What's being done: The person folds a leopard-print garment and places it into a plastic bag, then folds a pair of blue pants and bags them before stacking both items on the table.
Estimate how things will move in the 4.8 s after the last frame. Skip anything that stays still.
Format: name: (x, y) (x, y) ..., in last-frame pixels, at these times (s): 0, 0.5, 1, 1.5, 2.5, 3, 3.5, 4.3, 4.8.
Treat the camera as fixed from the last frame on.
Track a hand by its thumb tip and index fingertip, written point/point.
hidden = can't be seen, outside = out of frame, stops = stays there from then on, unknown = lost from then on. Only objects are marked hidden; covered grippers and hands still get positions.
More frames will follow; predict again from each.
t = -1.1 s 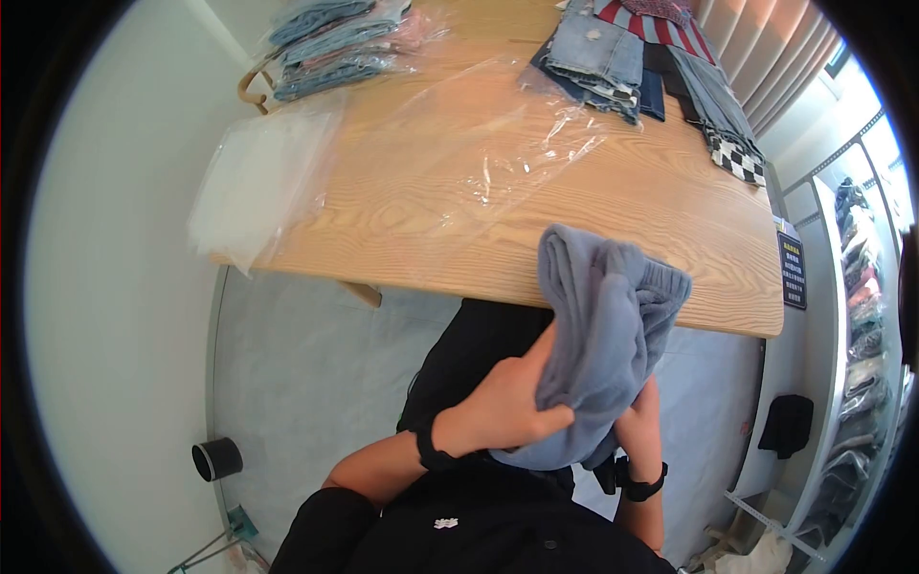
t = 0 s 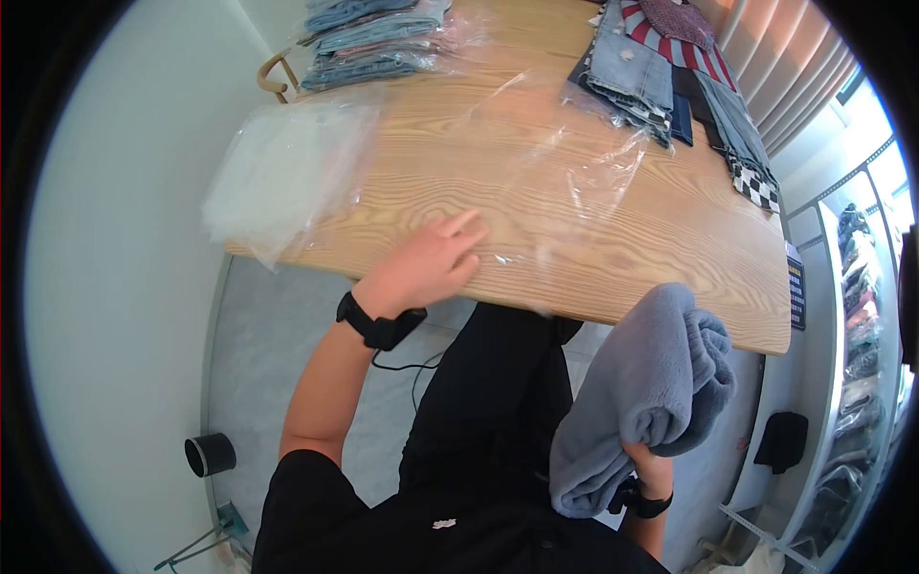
blue-gray fleece pants: (639, 395) (610, 406) (575, 385) (654, 315) (620, 225) (618, 199) (619, 210) (617, 224) (612, 234)
clear plastic bag: (543, 194) (572, 207) (600, 238) (676, 226) (622, 221) (614, 214) (609, 233) (608, 239) (603, 249)
left hand: (458, 255)/(473, 231) (511, 278)/(521, 249) (554, 305)/(574, 284) (617, 484)/(653, 479) (586, 309)/(592, 290) (573, 319)/(576, 296) (481, 299)/(471, 254) (542, 331)/(559, 320) (552, 423)/(585, 368)
right hand: (617, 446)/(630, 406) (592, 464)/(619, 393) (573, 425)/(624, 352) (652, 350)/(666, 319) (589, 319)/(618, 243) (582, 251)/(611, 186) (612, 382)/(618, 366) (631, 340)/(613, 339) (645, 340)/(625, 329)

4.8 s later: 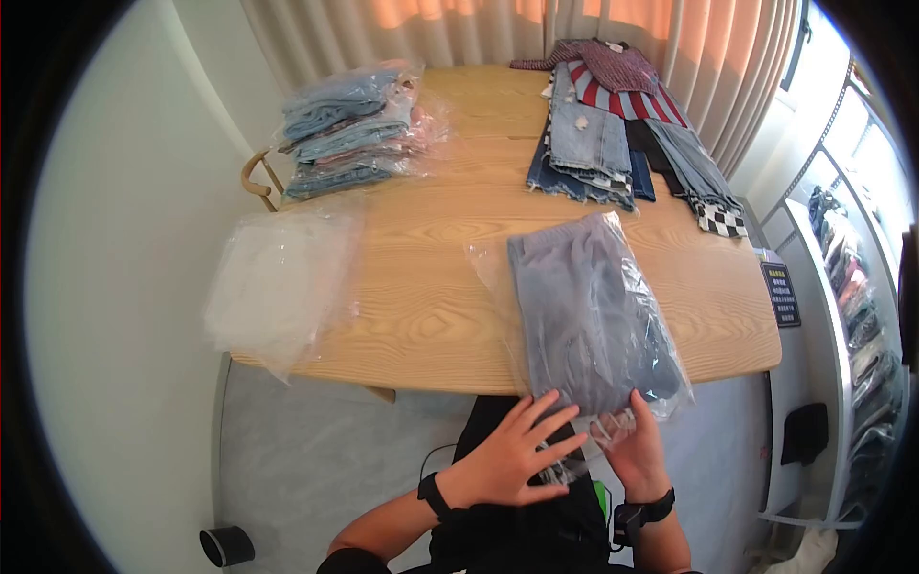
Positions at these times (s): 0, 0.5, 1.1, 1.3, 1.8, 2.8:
blue-gray fleece pants: (592, 316) (589, 356) (340, 13) (330, 19) (348, 71) (341, 78)
clear plastic bag: (586, 330) (591, 372) (355, 16) (344, 18) (358, 69) (351, 76)
left hand: (566, 488)/(587, 438) (501, 363)/(506, 324) (310, 11)/outside (301, 26)/(304, 3) (309, 81)/(315, 80) (332, 112)/(327, 100)
right hand: (638, 399)/(619, 393) (670, 373)/(646, 353) (514, 354)/(520, 321) (518, 340)/(526, 310) (510, 345)/(517, 313) unknown

